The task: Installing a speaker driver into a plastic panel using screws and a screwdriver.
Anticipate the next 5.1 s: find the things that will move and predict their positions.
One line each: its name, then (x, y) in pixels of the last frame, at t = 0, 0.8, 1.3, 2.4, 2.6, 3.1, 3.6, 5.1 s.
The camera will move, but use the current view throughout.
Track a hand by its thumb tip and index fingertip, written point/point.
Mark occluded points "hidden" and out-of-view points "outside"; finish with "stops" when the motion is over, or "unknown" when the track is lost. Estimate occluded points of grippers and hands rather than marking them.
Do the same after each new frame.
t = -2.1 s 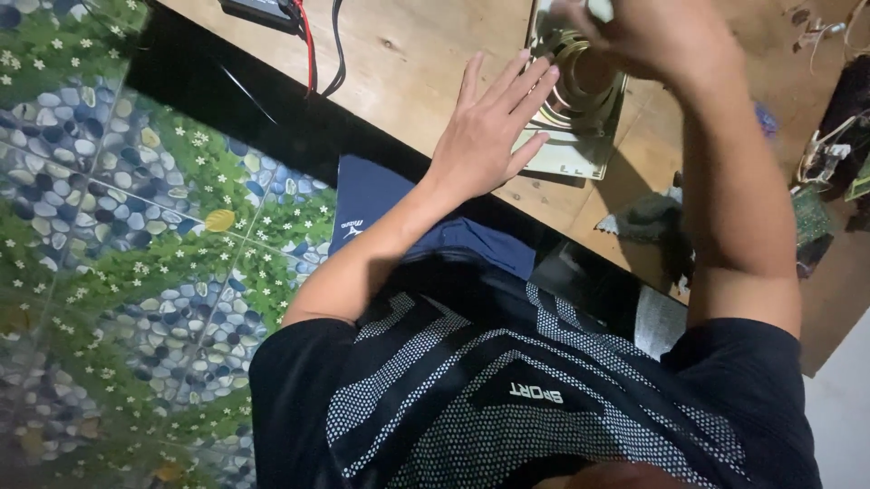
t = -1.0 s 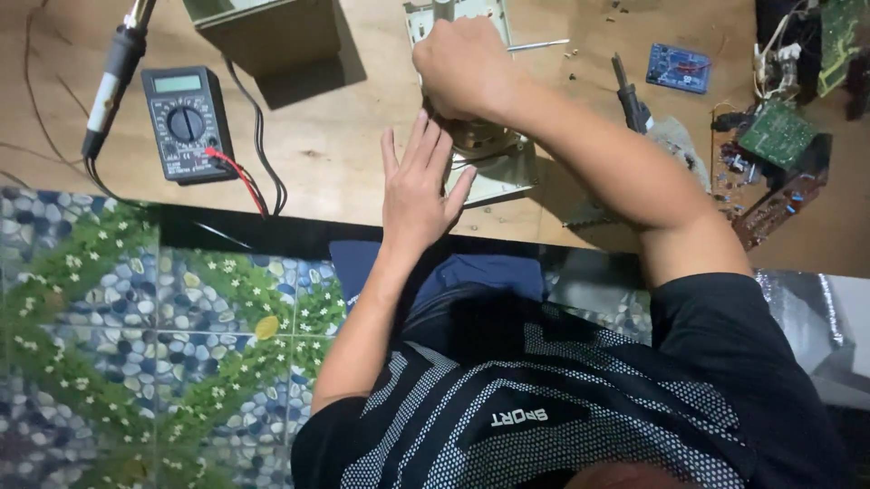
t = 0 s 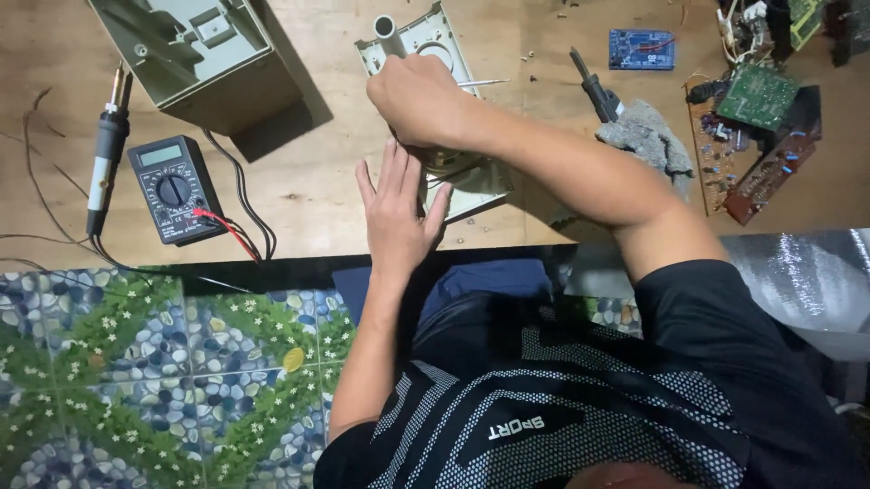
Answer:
slim metal screwdriver: (465, 84) (463, 93) (464, 94) (466, 99) (435, 78) (555, 49) hidden hidden
left hand: (447, 187)/(416, 143) (446, 187)/(417, 145) (448, 188)/(418, 146) (448, 191)/(420, 150) (448, 191)/(416, 144) (449, 190)/(417, 142) (449, 190)/(417, 143) (435, 178)/(396, 136)
right hand: (402, 113)/(404, 102) (395, 112)/(394, 97) (403, 116)/(398, 101) (396, 122)/(393, 111) (439, 84)/(425, 67) (546, 61)/(547, 55) (567, 51)/(575, 56) (628, 67)/(639, 84)

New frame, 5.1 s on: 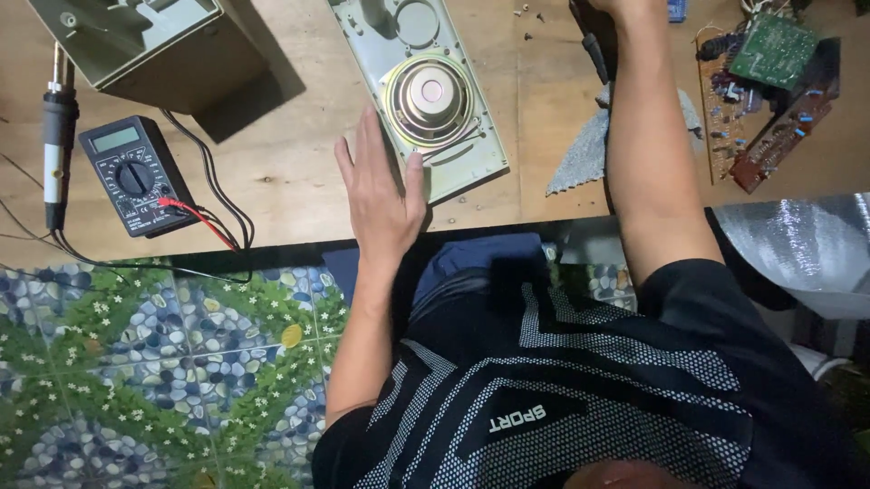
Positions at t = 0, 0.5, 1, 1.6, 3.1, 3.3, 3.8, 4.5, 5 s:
left hand: (418, 155)/(371, 110) (407, 150)/(372, 108) (406, 145)/(363, 109) (406, 145)/(360, 108) (404, 140)/(359, 103) (404, 140)/(358, 103) (404, 141)/(357, 103) (418, 137)/(354, 95) (420, 140)/(353, 95)

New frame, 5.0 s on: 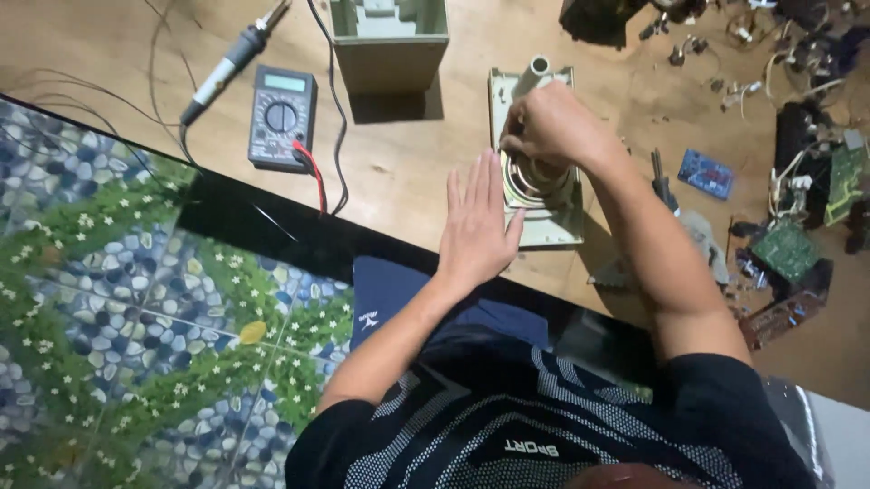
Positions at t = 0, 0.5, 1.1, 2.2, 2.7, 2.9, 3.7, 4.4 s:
slim metal screwdriver: hidden hidden (583, 122) (575, 110) (568, 98) stops
left hand: (521, 212)/(493, 159) (508, 214)/(498, 159) (506, 216)/(493, 160) (534, 250)/(479, 156) (532, 239)/(481, 155) stops
right hand: (513, 140)/(512, 132) (507, 143)/(515, 137) (501, 144)/(506, 141) (499, 134)/(505, 126) (495, 128)/(512, 119) (503, 122)/(515, 121) (501, 116)/(512, 117) (496, 123)/(515, 116)

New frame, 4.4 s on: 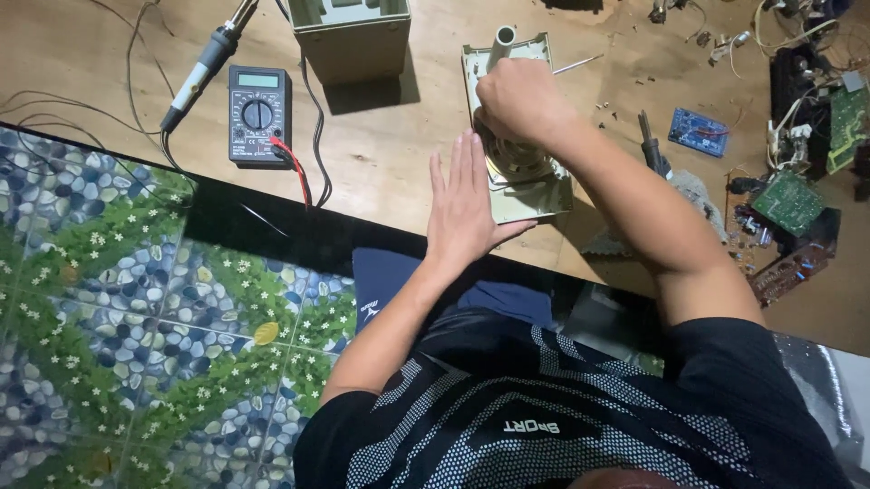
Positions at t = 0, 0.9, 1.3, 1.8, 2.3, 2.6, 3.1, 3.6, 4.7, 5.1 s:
slim metal screwdriver: (561, 69) (564, 75) (570, 74) (572, 38) (547, 53) (535, 66) (520, 75) (511, 78) (507, 80) (506, 82)
right hand: (488, 108)/(507, 98) (487, 107)/(506, 97) (487, 106)/(504, 93) (554, 41)/(535, 38) (529, 49)/(531, 27) (528, 68)/(524, 34) (510, 78)/(509, 48) (510, 77)/(506, 56) (508, 79)/(504, 68) (506, 83)/(501, 70)

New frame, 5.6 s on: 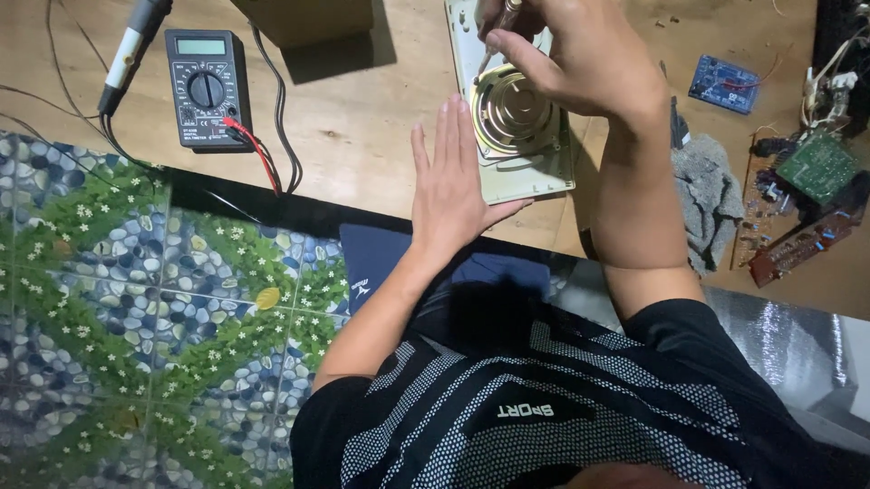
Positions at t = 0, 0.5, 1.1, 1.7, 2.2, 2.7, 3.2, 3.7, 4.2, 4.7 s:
right hand: (495, 36)/(493, 18) (488, 33)/(493, 18) (487, 40)/(498, 21) (473, 50)/(473, 19) (474, 50)/(485, 32) (494, 40)/(502, 27) (492, 54)/(497, 28) (480, 50)/(485, 25) (490, 47)/(498, 32) (497, 55)/(492, 38)

